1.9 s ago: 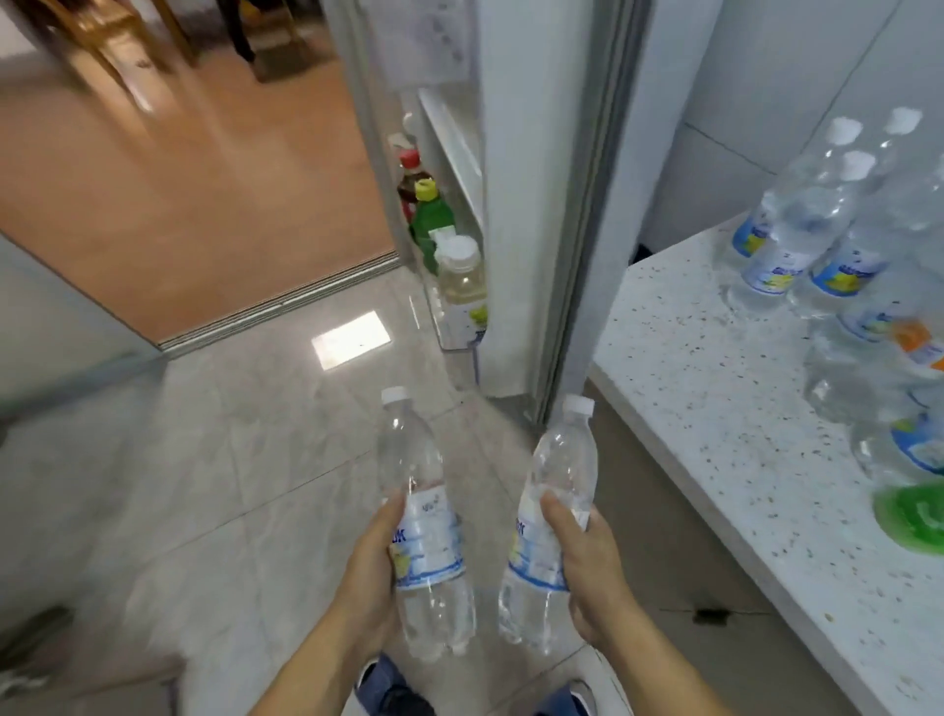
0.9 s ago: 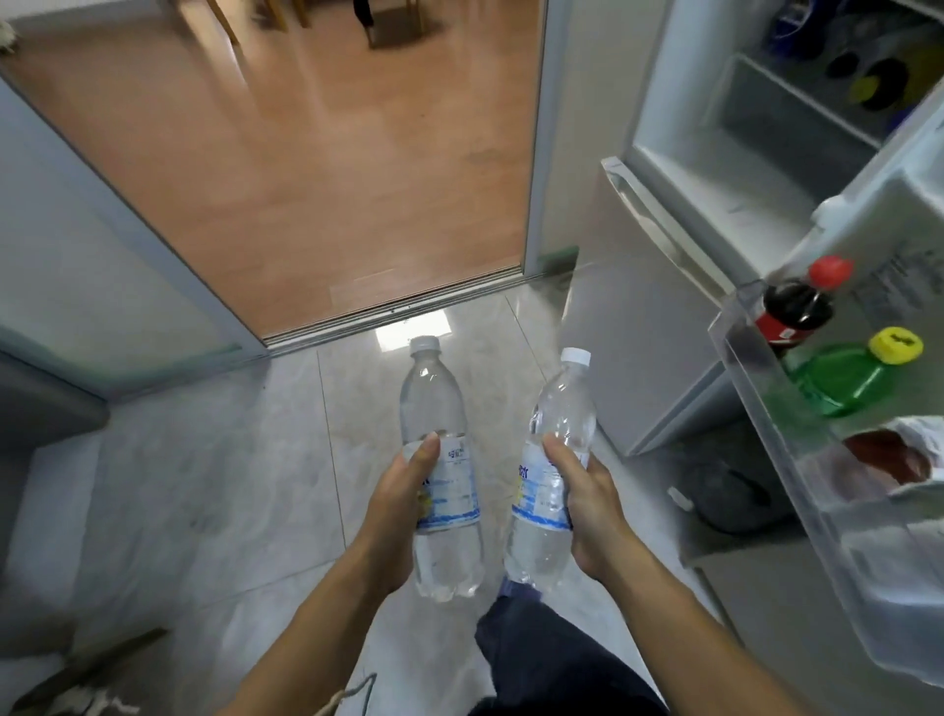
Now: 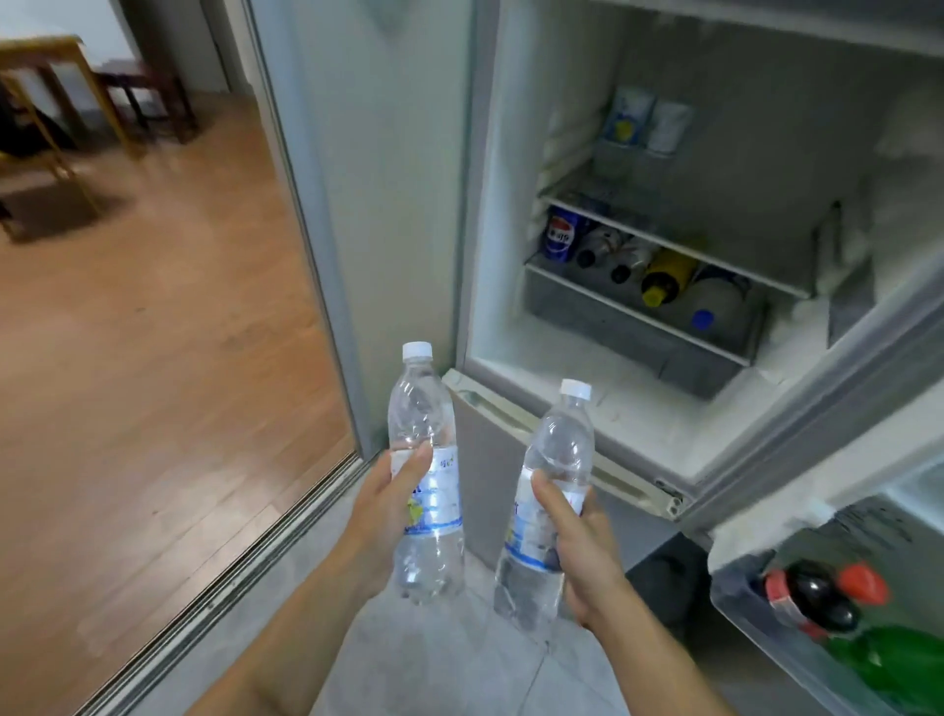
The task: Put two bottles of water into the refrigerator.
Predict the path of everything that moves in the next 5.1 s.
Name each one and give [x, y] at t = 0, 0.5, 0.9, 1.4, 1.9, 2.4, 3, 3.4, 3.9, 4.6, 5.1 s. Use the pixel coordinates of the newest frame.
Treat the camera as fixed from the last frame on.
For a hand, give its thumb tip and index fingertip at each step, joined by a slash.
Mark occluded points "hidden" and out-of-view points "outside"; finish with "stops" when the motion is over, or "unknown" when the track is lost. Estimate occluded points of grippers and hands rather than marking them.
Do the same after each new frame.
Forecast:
clear water bottle with white cap and pale label: [425, 475] [571, 192] [617, 108] [622, 102] [617, 111] [619, 110] [616, 111] [616, 111] [616, 111] hidden hidden
clear water bottle with white cap and pale label: [544, 509] [669, 210] [685, 136] [668, 113] [659, 118] [660, 115] [655, 120] [655, 120] [655, 120] hidden hidden
left hand: [432, 451]/[439, 452] [580, 211]/[569, 197] [633, 118]/[617, 111] [637, 115]/[618, 89] [618, 143]/[609, 117] [620, 127]/[608, 107] [617, 167]/[617, 151] [601, 169]/[613, 162] [606, 314]/[615, 309] [492, 670]/[491, 664] [461, 667]/[450, 668]
right hand: [529, 482]/[534, 475] [660, 201]/[673, 216] [681, 118]/[704, 130] [655, 98]/[700, 113] [634, 151]/[674, 138] [632, 146]/[676, 131] [642, 155]/[680, 150] [660, 170]/[646, 168] [675, 324]/[676, 314] outside outside

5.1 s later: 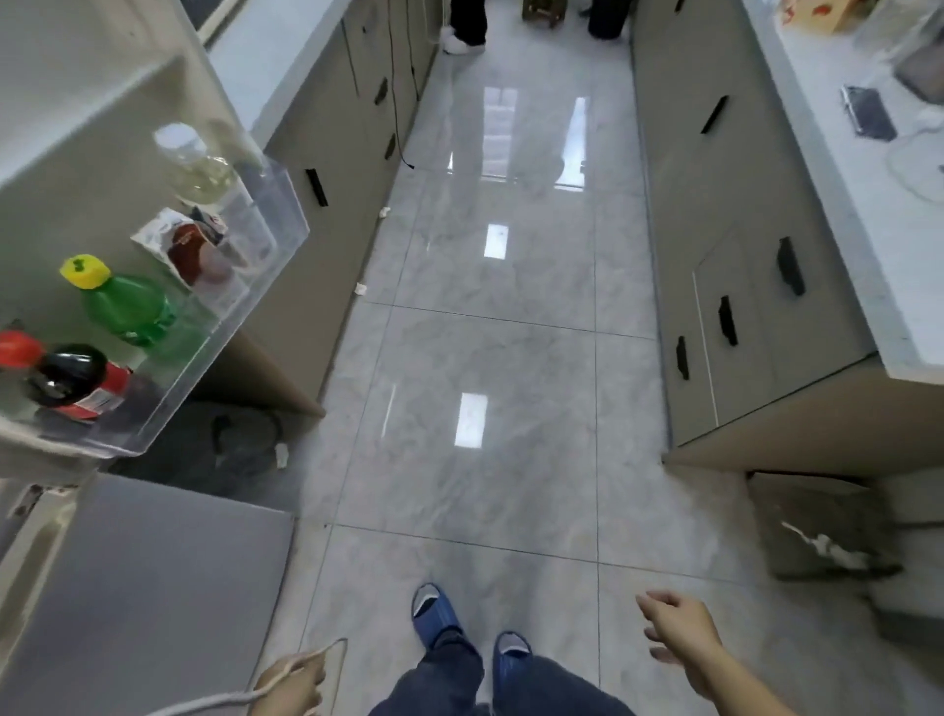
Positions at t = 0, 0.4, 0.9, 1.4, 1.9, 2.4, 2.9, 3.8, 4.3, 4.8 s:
clear water bottle with white cap and pale label: hidden hidden hidden hidden outside outside outside [17, 121] [127, 123] [144, 171]
clear water bottle with white cap and pale label: hidden hidden hidden hidden [21, 34] [21, 34] [21, 34] [25, 43] [118, 37] [130, 74]
left hand: [322, 665]/[323, 683] [373, 480]/[374, 489] [418, 373]/[418, 378] [400, 348]/[404, 352] [374, 198]/[381, 201] [372, 207]/[378, 212] [177, 78]/[165, 73] outside outside [158, 62]/[120, 82]
right hand: [640, 602]/[641, 605] [651, 622]/[656, 631] [649, 433]/[650, 438] [587, 244]/[590, 247] [546, 180]/[552, 178] [424, 122]/[429, 123] [203, 27]/[193, 26] outside outside [148, 63]/[112, 39]

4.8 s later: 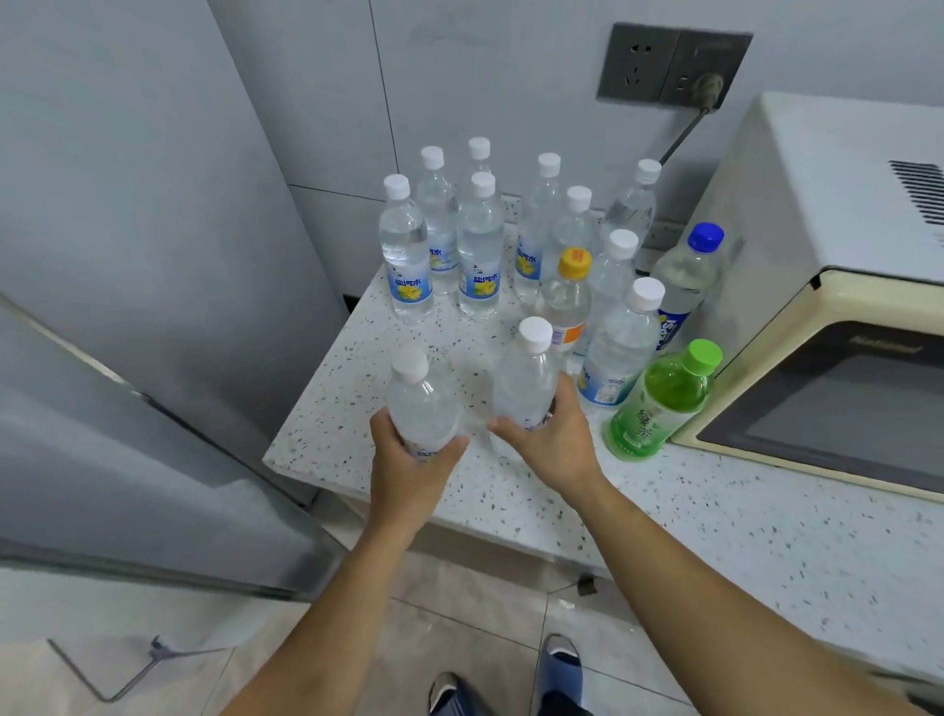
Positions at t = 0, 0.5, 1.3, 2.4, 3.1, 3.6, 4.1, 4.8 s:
clear water bottle with white cap and pale label: [422, 413] [414, 533] outside outside outside outside outside outside
clear water bottle with white cap and pale label: [525, 387] [546, 496] outside outside outside outside outside outside
left hand: [470, 439]/[408, 406] [442, 553]/[414, 511] outside outside outside outside outside outside
right hand: [488, 421]/[529, 372] [519, 510]/[530, 483] outside outside outside outside outside outside/[34, 5]

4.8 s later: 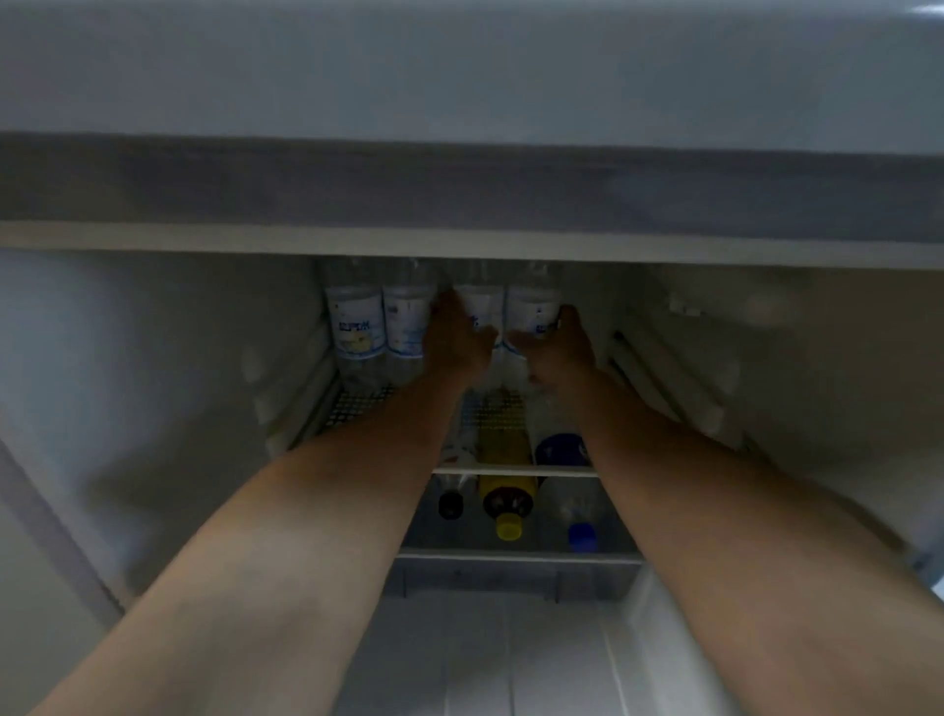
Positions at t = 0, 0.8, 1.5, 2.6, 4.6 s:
clear water bottle with white cap and pale label: [533, 313] [519, 299] [512, 297] [495, 313] hidden
left hand: [495, 325]/[451, 290] [489, 364]/[492, 372] [487, 379]/[486, 387] [475, 546]/[504, 556] unknown
right hand: [506, 332]/[542, 314] [497, 317]/[531, 299] [492, 319]/[527, 297] [546, 464]/[543, 471] unknown

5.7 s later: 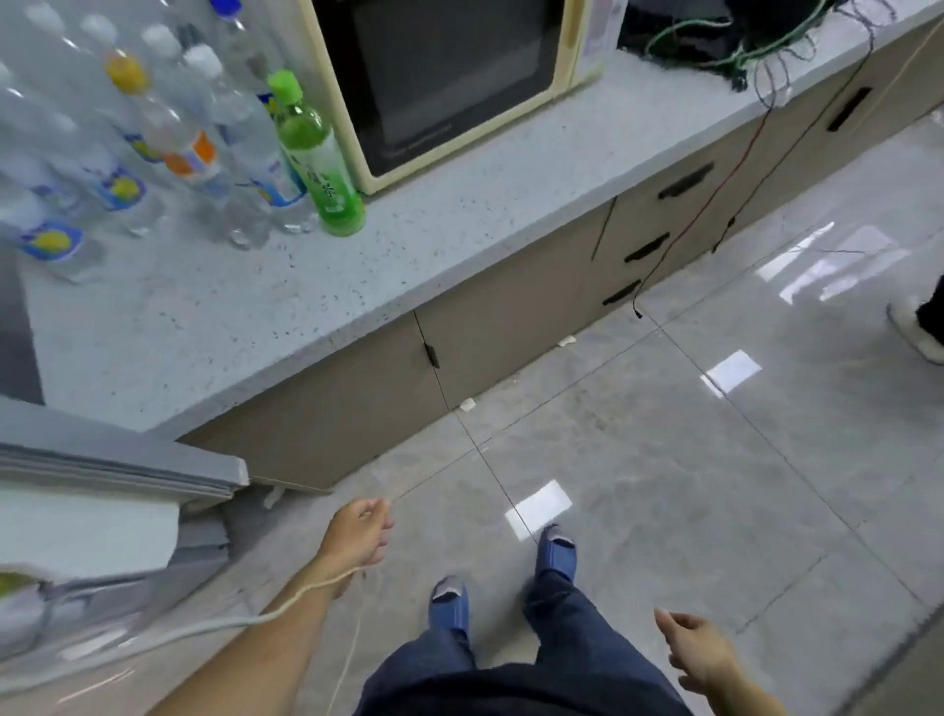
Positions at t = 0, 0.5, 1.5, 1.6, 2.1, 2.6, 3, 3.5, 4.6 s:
clear water bottle with white cap and blue label: [32, 219] [32, 219] [32, 219] [32, 219] [57, 233] [131, 297] [193, 309] [193, 332] [310, 692]
clear water bottle with white cap and blue label: [97, 159] [97, 159] [97, 159] [97, 159] [93, 162] [140, 219] [235, 241] [255, 253] [305, 579]
left hand: [383, 503]/[390, 519] [357, 524]/[371, 545] [2, 191]/outside outside outside [40, 221]/[10, 201] [103, 215]/[58, 191] [220, 286]/[150, 292] outside/[272, 698]
right hand: [655, 615]/[658, 642] [554, 383]/[559, 397] outside outside [7, 104]/[2, 84] [49, 156]/[51, 135] [151, 177]/[158, 160] [242, 276]/[238, 226] [266, 628]/[266, 633]

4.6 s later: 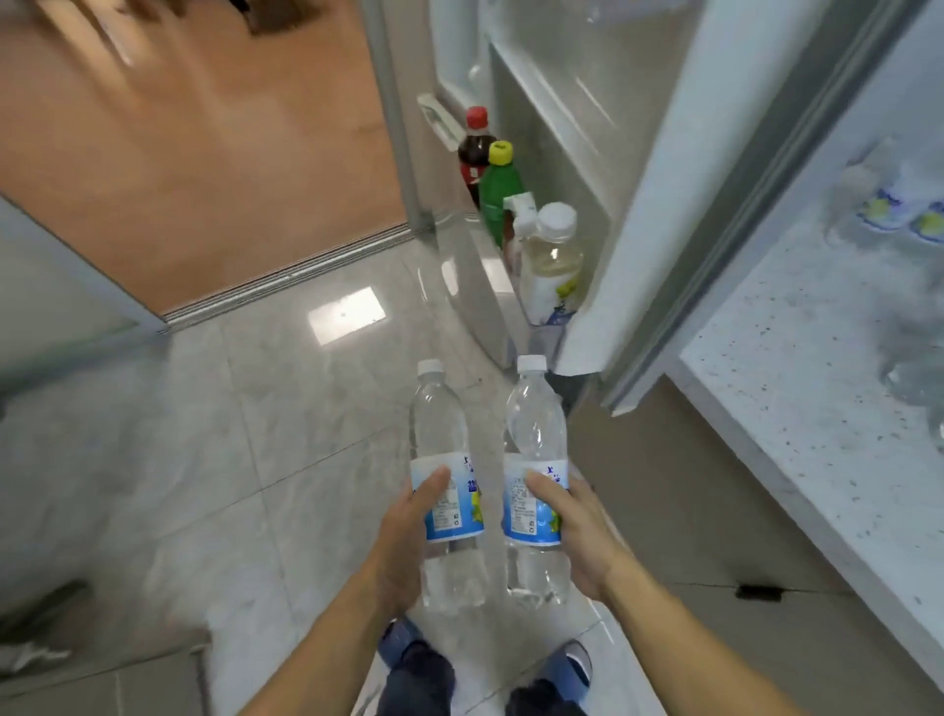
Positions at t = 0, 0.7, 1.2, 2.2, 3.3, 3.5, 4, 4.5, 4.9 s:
clear water bottle with white cap and blue label: [445, 487] [191, 354] [242, 186] outside outside outside outside outside outside
clear water bottle with white cap and blue label: [535, 484] [284, 339] [311, 181] outside outside outside outside outside outside
left hand: [452, 477]/[465, 479] [189, 337]/[218, 349] [248, 177]/[258, 188] outside outside outside outside outside outside
right hand: [525, 480]/[512, 470] [273, 334]/[283, 349] [305, 178]/[310, 201] outside/[443, 10] outside outside outside outside outside

